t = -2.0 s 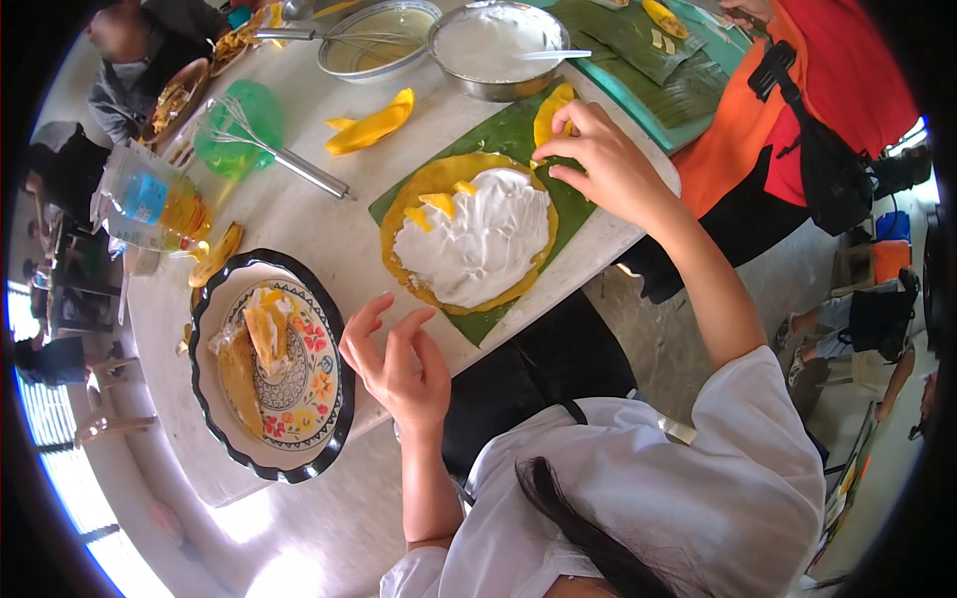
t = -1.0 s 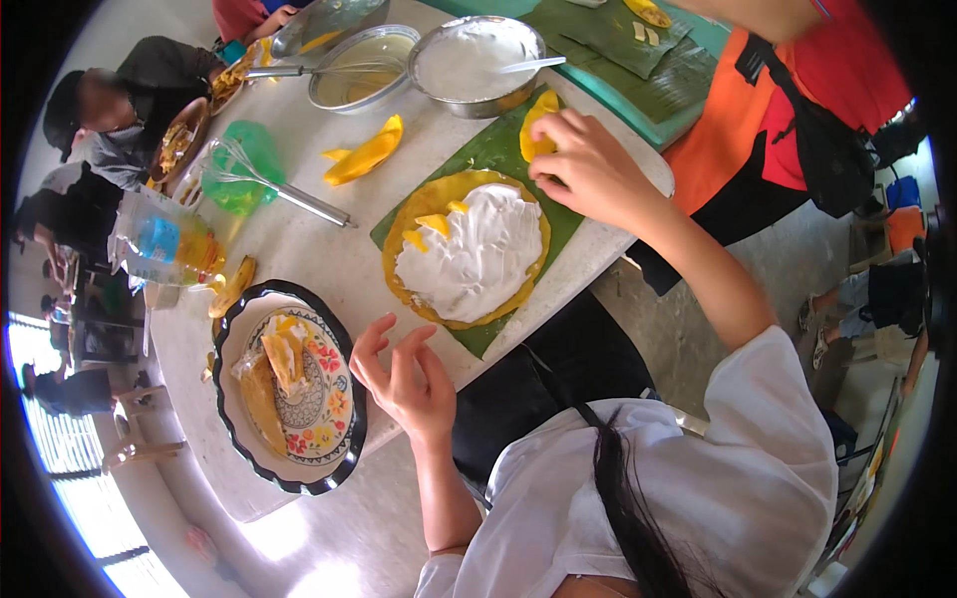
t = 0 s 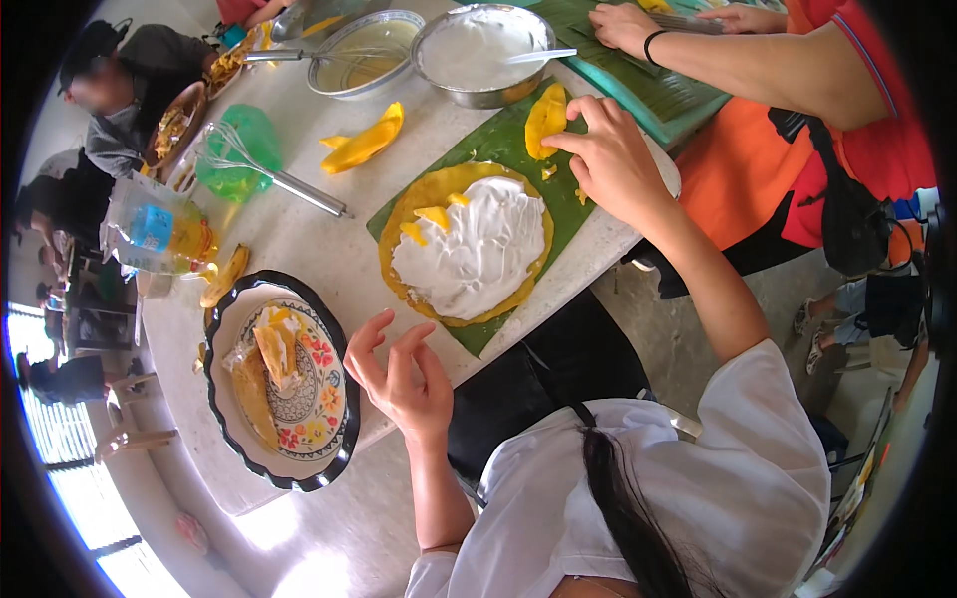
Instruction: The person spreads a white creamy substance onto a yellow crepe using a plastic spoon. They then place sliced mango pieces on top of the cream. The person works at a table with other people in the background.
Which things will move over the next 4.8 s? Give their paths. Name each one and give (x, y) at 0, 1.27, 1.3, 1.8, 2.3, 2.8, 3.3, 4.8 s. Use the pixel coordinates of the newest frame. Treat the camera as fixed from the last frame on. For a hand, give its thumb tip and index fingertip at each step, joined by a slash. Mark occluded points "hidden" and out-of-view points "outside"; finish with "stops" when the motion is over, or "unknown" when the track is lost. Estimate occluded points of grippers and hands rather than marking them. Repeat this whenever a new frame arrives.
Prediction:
right hand: (581, 159)/(551, 144) (575, 149)/(549, 135) (574, 149)/(549, 135) (584, 148)/(560, 139) (595, 135)/(570, 131) (591, 138)/(564, 131) (575, 107)/(567, 88) (558, 65)/(552, 41)

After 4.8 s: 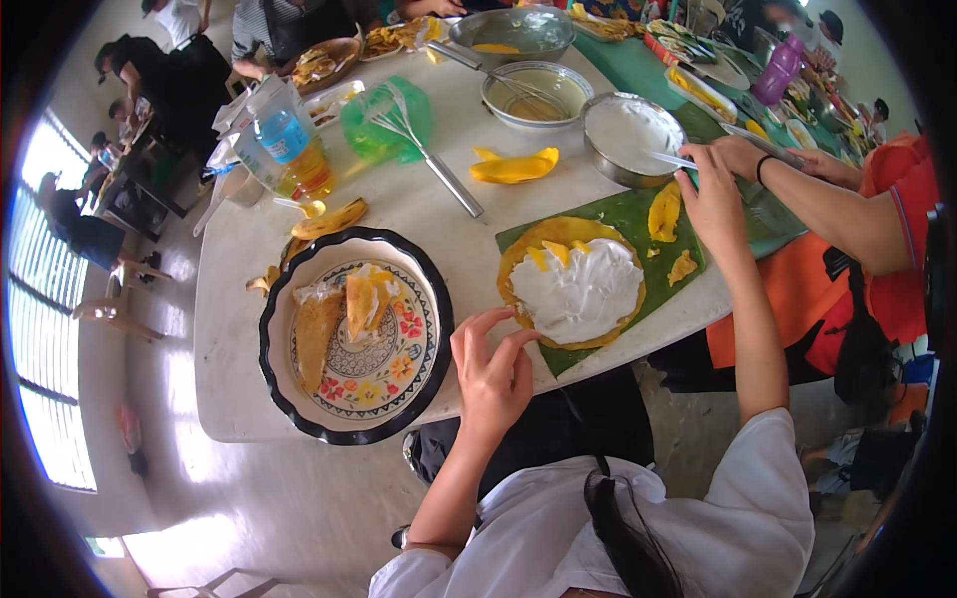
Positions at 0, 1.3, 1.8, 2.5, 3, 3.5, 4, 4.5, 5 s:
left hand: (514, 350)/(532, 334) (505, 355)/(522, 340) (514, 351)/(531, 335) (515, 350)/(533, 334) (516, 352)/(533, 334) (512, 345)/(528, 329) (503, 338)/(518, 322) (488, 333)/(495, 310) (502, 340)/(505, 313)
right hand: (684, 171)/(687, 152) (678, 248)/(665, 232) (690, 248)/(679, 233) (684, 244)/(676, 231) (686, 243)/(678, 230) (700, 259)/(692, 233) (714, 300)/(718, 265) (694, 320)/(706, 278) (883, 418)/(906, 340)

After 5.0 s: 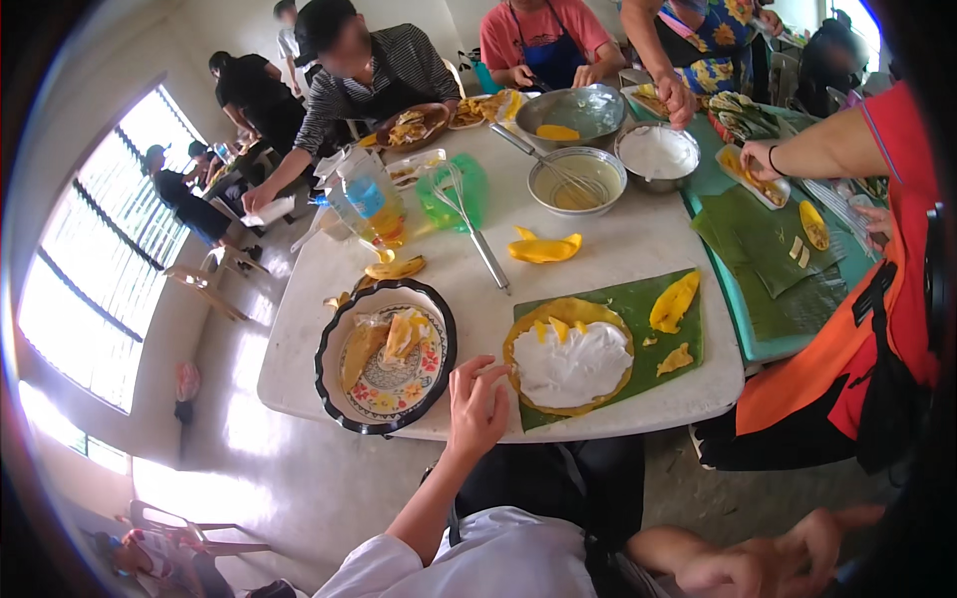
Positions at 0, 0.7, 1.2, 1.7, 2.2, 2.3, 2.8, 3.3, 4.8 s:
left hand: (500, 390)/(505, 368) (513, 397)/(519, 379) (513, 398)/(520, 380) (518, 399)/(522, 376) (456, 422)/(452, 412) (431, 422)/(422, 415) (411, 442)/(391, 439) (465, 434)/(458, 430) (488, 387)/(492, 370)

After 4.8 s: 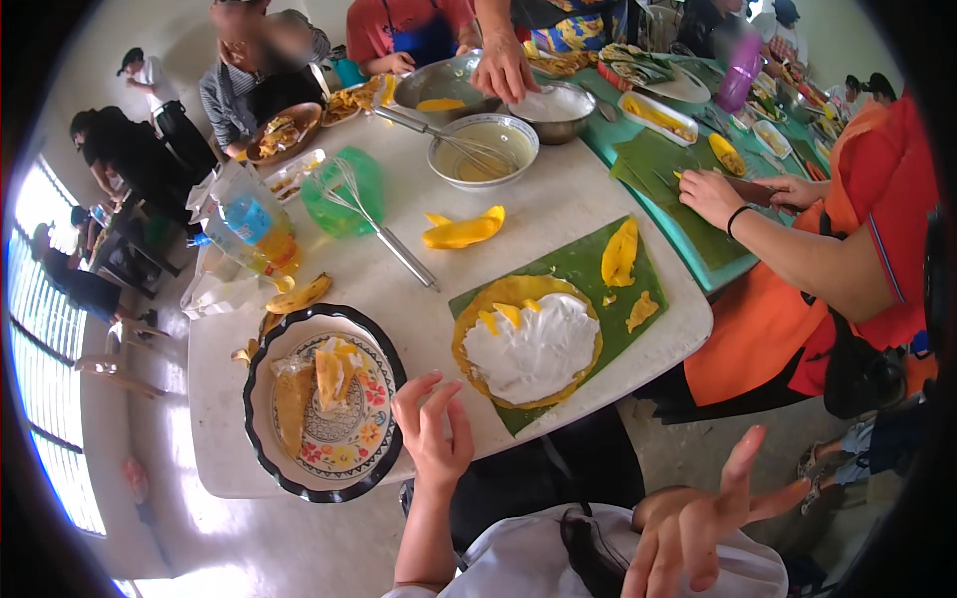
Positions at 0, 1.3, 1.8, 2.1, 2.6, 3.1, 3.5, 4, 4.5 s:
left hand: (452, 403)/(453, 384) (454, 399)/(464, 385) (465, 390)/(474, 371) (466, 391)/(473, 372) stops
right hand: (800, 483)/(744, 406) (568, 418)/(545, 340) (451, 174)/(445, 145) (426, 142)/(429, 115) (424, 127)/(428, 95) (433, 130)/(435, 95) (429, 130)/(434, 94) (520, 109)/(454, 156) (660, 359)/(526, 391)

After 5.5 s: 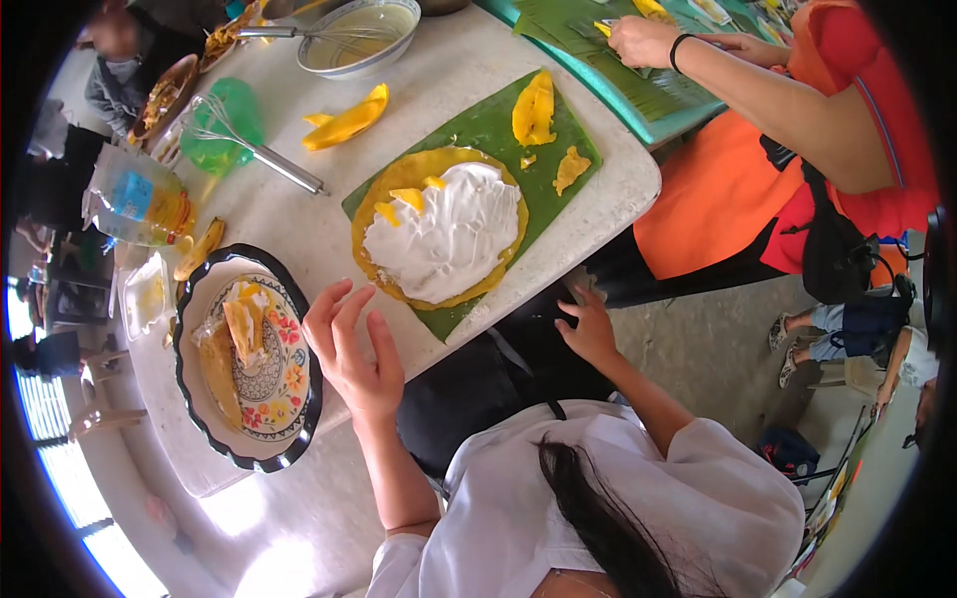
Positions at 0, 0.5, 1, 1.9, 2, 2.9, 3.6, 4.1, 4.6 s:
right hand: (554, 327)/(562, 300) (571, 359)/(578, 342) (563, 310)/(570, 308) unknown

